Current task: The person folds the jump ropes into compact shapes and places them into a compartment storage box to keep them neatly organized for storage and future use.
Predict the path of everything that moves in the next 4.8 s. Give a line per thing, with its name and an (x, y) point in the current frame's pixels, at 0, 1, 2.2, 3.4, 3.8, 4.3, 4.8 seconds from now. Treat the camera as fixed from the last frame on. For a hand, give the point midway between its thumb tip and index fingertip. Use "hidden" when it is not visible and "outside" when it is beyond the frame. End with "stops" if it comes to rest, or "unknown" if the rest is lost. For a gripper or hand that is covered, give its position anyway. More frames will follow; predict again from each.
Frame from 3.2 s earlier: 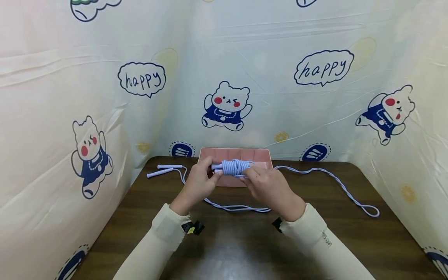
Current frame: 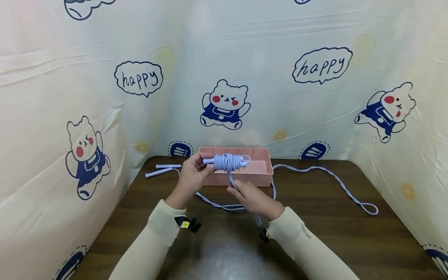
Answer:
light blue jump rope: (227, 162) (224, 173) (227, 173) (223, 157) (224, 159) (226, 161) (231, 160)
left hand: (208, 163) (207, 172) (209, 171) (205, 164) (207, 165) (209, 168) (216, 171)
right hand: (222, 190) (230, 181) (231, 168) (218, 168) (219, 166) (221, 162) (225, 160)

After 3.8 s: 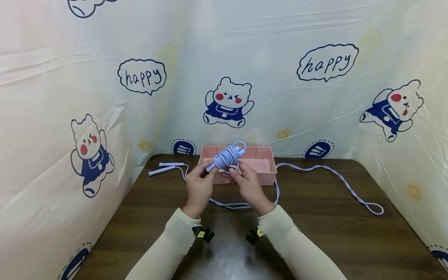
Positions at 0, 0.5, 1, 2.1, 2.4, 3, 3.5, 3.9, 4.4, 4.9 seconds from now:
light blue jump rope: (227, 157) (230, 159) (234, 158) (240, 154) (245, 150) (249, 148) (249, 154) (250, 158) (250, 161) (248, 162)
left hand: (210, 164) (213, 167) (219, 169) (192, 163) (189, 165) (192, 167) stops
right hand: (222, 165) (225, 161) (229, 158) (233, 149) (240, 144) (244, 143) (244, 149) (244, 155) (243, 160) (243, 163)

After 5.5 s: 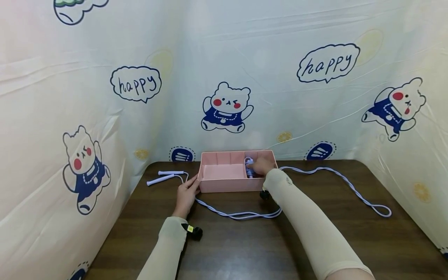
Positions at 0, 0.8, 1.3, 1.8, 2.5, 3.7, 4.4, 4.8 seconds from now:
light blue jump rope: (250, 215) (250, 215) (250, 215) (250, 215) (250, 215) (250, 215) (244, 215) (239, 217)
left hand: (192, 177) (192, 177) (192, 177) (192, 177) (188, 176) (165, 180) (163, 176) (159, 183)
right hand: (244, 167) (245, 165) (245, 164) (246, 162) (250, 156) (248, 190) (244, 211) (237, 214)

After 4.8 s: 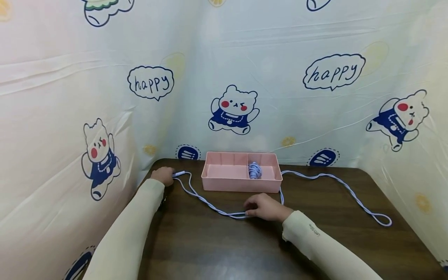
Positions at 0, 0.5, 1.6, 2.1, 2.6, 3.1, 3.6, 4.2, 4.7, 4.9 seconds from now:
light blue jump rope: (239, 215) (233, 220) (223, 199) (232, 194) (224, 188) (225, 183) (226, 183) (225, 178) (222, 169) (222, 175)
left hand: (166, 177) (163, 185) (204, 184) (218, 185) (220, 189) (220, 190) (220, 193) (215, 187) (212, 179) (213, 185)
right hand: (238, 211) (230, 211) (222, 182) (219, 187) (221, 183) (226, 176) (228, 175) (238, 180) (246, 178) (249, 177)

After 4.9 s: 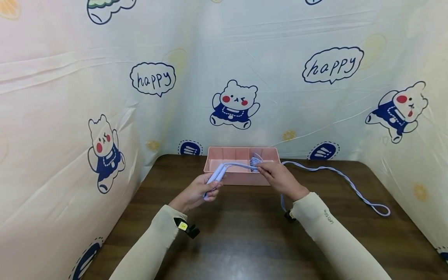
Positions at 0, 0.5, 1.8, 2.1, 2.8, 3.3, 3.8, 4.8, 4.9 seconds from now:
light blue jump rope: (223, 169) (220, 163) (231, 188) (243, 192) (224, 171) (229, 174) (234, 186) (239, 184) (239, 183)
left hand: (215, 178) (215, 171) (231, 195) (229, 195) (214, 177) (217, 175) (227, 188) (231, 189) (230, 185)
right hand: (250, 170) (239, 181) (231, 190) (230, 182) (234, 189) (231, 206) (234, 196) (233, 184) (232, 186)

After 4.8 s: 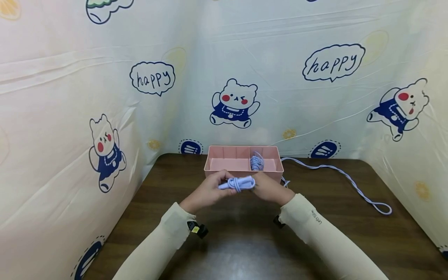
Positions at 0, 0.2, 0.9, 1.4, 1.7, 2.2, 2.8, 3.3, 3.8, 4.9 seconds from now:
light blue jump rope: (238, 184) (238, 182) (239, 182) (233, 178) (234, 187) (239, 196) (234, 188) (233, 181) (232, 180) (241, 196)
left hand: (230, 188) (228, 184) (230, 186) (225, 183) (227, 191) (231, 197) (227, 189) (226, 182) (225, 181) (234, 197)
right hand: (232, 184) (231, 186) (232, 201) (235, 197) (239, 192) (235, 189) (238, 192) (232, 197) (240, 198) (238, 184)

